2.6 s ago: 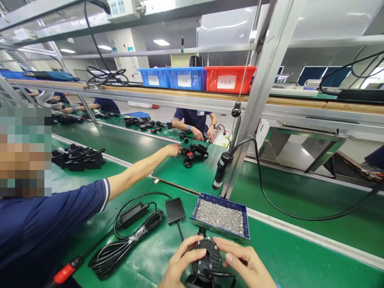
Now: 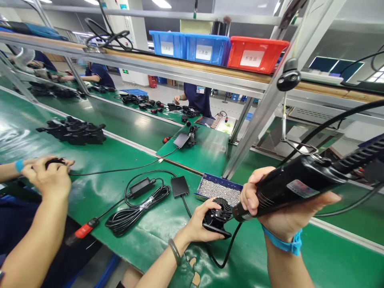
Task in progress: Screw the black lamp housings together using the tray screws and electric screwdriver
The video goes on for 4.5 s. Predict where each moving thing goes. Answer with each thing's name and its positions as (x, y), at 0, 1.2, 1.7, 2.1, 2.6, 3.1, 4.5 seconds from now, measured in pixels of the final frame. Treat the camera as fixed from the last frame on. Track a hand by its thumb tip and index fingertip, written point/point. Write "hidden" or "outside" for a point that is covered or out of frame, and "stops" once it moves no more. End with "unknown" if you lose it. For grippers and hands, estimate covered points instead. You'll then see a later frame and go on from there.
black electric screwdriver: (288, 187) (256, 169) (246, 169) (254, 175) (235, 159) (221, 158) (285, 168)
left hand: (225, 241)/(220, 209) (228, 242)/(223, 210) (230, 242)/(224, 212) (234, 238)/(225, 209) (235, 227)/(226, 210) (235, 225)/(226, 209) (223, 224)/(231, 204)
right hand: (352, 199)/(253, 182) (305, 172)/(227, 168) (295, 175)/(220, 174) (309, 163)/(234, 160) (279, 148)/(220, 153) (251, 152)/(210, 156) (328, 162)/(256, 165)

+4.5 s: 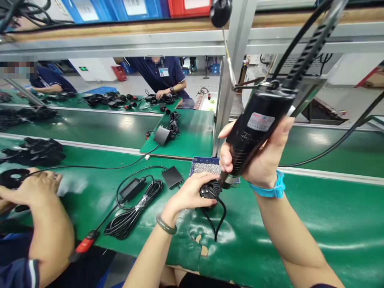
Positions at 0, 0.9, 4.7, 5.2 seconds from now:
black electric screwdriver: (252, 132) (230, 149) hidden hidden
black ribbed lamp housing: (211, 190) (207, 198) outside outside
left hand: (217, 202)/(221, 181) (212, 201)/(210, 195) (163, 268)/(161, 252) outside/(143, 278)
right hand: (297, 111)/(223, 137) (274, 146)/(215, 164) unknown

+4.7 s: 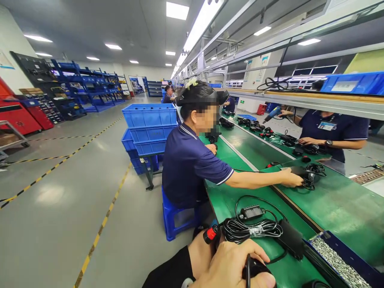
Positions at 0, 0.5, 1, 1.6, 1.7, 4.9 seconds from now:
black ribbed lamp housing: (255, 274) (241, 255) (252, 251) (284, 285) (285, 286) hidden
left hand: (286, 266)/(278, 252) (250, 259)/(247, 246) (230, 200)/(245, 205) (264, 215)/(279, 225) (264, 216)/(278, 225) unknown

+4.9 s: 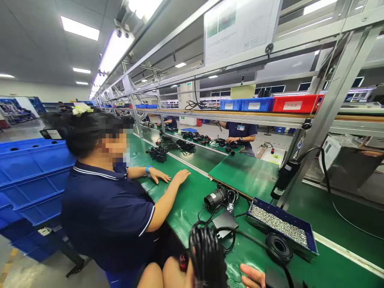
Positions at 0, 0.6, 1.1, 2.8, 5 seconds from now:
black ribbed lamp housing: (215, 198) (215, 198) (215, 198) (233, 247) (287, 221)

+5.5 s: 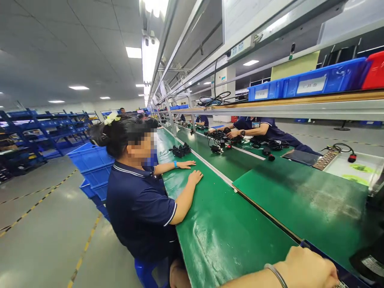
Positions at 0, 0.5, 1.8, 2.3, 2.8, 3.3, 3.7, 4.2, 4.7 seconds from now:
left hand: (333, 283)/(337, 281) outside unknown

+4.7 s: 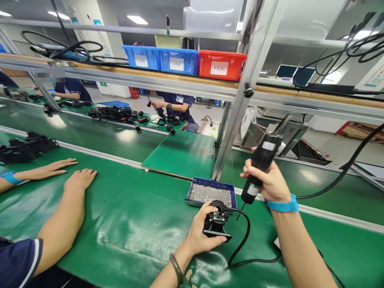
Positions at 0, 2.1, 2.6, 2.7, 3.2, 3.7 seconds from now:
black electric screwdriver: (261, 166) hidden (239, 173) (238, 173) (231, 176) (236, 164)
black ribbed lamp housing: (217, 219) (220, 220) stops
left hand: (225, 241)/(217, 212) (230, 243)/(220, 213) (233, 244)/(221, 212) (233, 244)/(221, 212) (234, 244)/(222, 212) (237, 231)/(224, 213)

